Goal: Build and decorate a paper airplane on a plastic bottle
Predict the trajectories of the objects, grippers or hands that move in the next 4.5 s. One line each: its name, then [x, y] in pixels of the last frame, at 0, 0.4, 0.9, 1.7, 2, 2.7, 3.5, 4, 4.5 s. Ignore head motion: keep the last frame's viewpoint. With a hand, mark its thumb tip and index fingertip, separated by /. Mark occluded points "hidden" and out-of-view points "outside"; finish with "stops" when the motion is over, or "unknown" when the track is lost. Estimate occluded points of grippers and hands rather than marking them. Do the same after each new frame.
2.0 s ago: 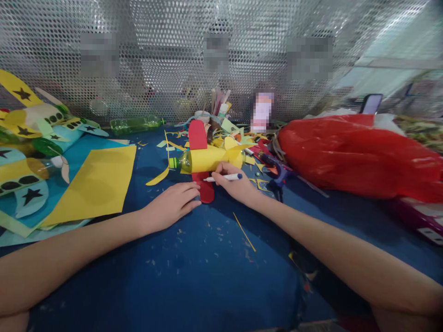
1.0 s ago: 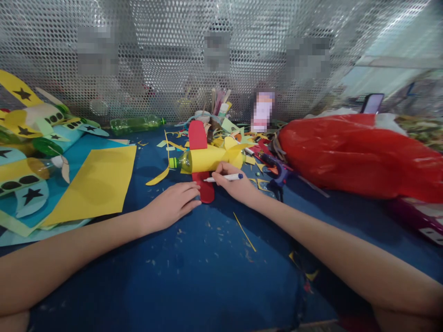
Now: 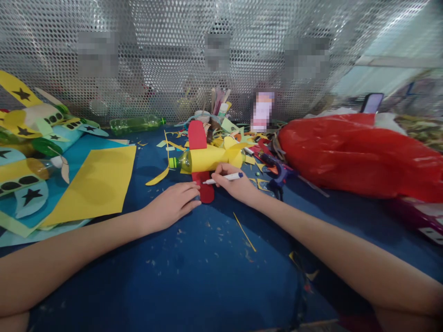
white marker with blue end: [223, 179] [224, 179] [224, 178] [224, 177] [223, 178] [213, 197] [272, 141] [276, 153] [224, 179]
left hand: [202, 202]/[203, 197] [202, 202]/[202, 198] [202, 202]/[202, 198] [201, 202]/[202, 197] [201, 202]/[202, 196] [201, 204]/[193, 203] [197, 199]/[195, 195] [199, 200]/[201, 195] [202, 208]/[205, 199]
right hand: [211, 175]/[217, 180] [213, 175]/[219, 179] [213, 174]/[218, 179] [214, 174]/[220, 178] [212, 173]/[218, 179] [197, 202]/[199, 195] [258, 142]/[263, 136] [260, 140]/[259, 140] [210, 177]/[218, 180]

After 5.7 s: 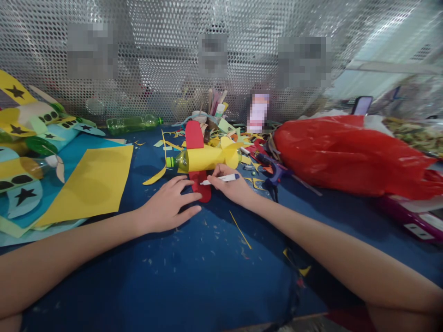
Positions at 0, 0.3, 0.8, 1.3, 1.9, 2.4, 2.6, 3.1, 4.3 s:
white marker with blue end: [219, 180] [219, 181] [220, 180] [229, 173] [223, 177] stops
right hand: [207, 177]/[215, 180] [206, 180]/[214, 183] [207, 177]/[214, 180] [216, 164]/[219, 173] [210, 174]/[215, 178] stops

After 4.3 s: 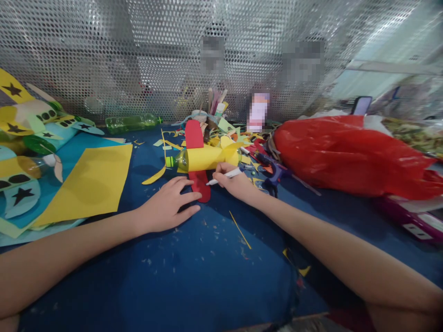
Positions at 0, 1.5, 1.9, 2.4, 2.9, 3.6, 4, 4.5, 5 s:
white marker with blue end: [225, 176] [223, 177] [223, 177] [223, 177] [223, 178] [236, 182] [267, 151] [273, 139] [223, 183]
small translucent marker cap: hidden hidden hidden hidden hidden hidden hidden [242, 139] [197, 194]
left hand: [198, 206]/[203, 197] [198, 206]/[201, 197] [198, 206]/[202, 197] [198, 207]/[202, 197] [198, 207]/[202, 197] [197, 205]/[201, 195] [198, 203]/[198, 187] [195, 197]/[196, 185] [197, 196]/[192, 198]
right hand: [213, 174]/[219, 179] [209, 175]/[216, 177] [209, 175]/[215, 177] [209, 176]/[216, 177] [209, 176]/[215, 178] [220, 172]/[215, 174] [250, 157]/[259, 153] [244, 147]/[254, 138] [206, 189]/[209, 187]

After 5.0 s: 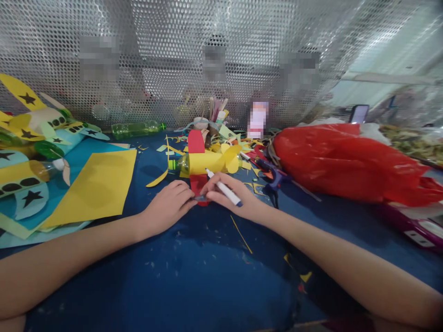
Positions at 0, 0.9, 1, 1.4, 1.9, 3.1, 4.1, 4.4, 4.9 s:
white marker with blue end: [224, 188] [221, 185] [217, 185] [211, 188] [213, 192] hidden [250, 162] stops
small translucent marker cap: [199, 198] [195, 192] [194, 189] [192, 191] [193, 194] hidden hidden hidden hidden
yellow paper strip: hidden hidden hidden hidden hidden [236, 135] [245, 122] [238, 109] [232, 115]
left hand: [199, 200]/[194, 203] [194, 193]/[189, 198] [191, 190]/[188, 195] [190, 191]/[184, 201] [191, 192]/[185, 202] [191, 195]/[196, 191] [228, 138]/[231, 104] [200, 130]/[203, 137] [202, 128]/[205, 127]
right hand: [209, 193]/[211, 192] [211, 182]/[219, 186] [218, 174]/[217, 184] [214, 180]/[213, 186] [216, 184]/[212, 192] [263, 140]/[258, 137] [260, 130]/[263, 121] [263, 120]/[270, 115] [249, 115]/[252, 120]

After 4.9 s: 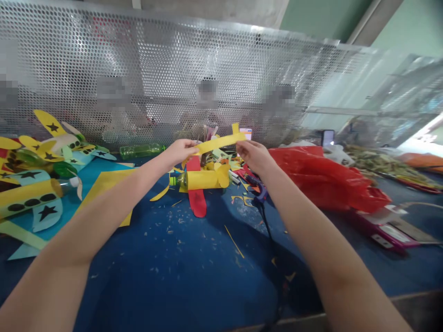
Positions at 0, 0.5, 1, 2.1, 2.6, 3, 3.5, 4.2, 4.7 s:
yellow paper strip: [220, 142] [199, 154] [220, 155] [221, 157] [217, 161] [216, 160] [218, 162] [204, 163] [202, 156]
left hand: [198, 152]/[200, 151] [206, 152]/[207, 146] [206, 149]/[205, 152] [208, 170]/[212, 168] [204, 170]/[208, 169] [202, 169]/[206, 169] [203, 172]/[206, 171] [208, 162]/[212, 163] [199, 159]/[202, 161]
right hand: [234, 141]/[236, 145] [219, 142]/[223, 136] [226, 137]/[225, 144] [229, 138]/[226, 144] [228, 139]/[227, 144] [227, 140]/[224, 144] [231, 142]/[229, 145] [219, 140]/[217, 147] [220, 141]/[219, 147]

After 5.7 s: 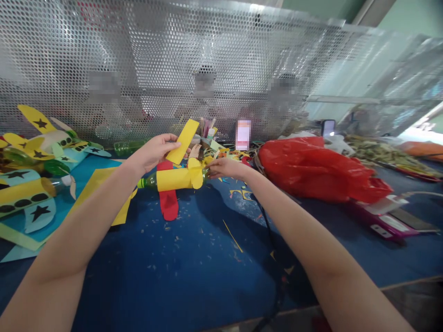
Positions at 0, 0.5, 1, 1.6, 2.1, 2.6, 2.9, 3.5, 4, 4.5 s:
yellow paper strip: [183, 142] [188, 145] [187, 144] [199, 163] [190, 180] [178, 178] [173, 166] [175, 168] stops
large scissors with red and yellow handles: hidden hidden [226, 154] [234, 140] [223, 151] [242, 128] [225, 150] [210, 170] stops
left hand: [182, 144]/[182, 143] [183, 149]/[187, 143] [186, 148]/[190, 141] [196, 168]/[197, 164] [204, 161]/[206, 145] [193, 171]/[208, 147] [181, 162]/[193, 137] [179, 170]/[195, 141] [180, 172]/[198, 143] [179, 169]/[195, 138]
right hand: [211, 167]/[205, 170] [196, 164]/[198, 159] [213, 152]/[216, 156] [214, 151]/[217, 150] [207, 173]/[206, 163] [228, 141]/[224, 148] [228, 139]/[225, 173] [207, 161]/[225, 189] [204, 163]/[222, 186] [202, 165]/[222, 184]

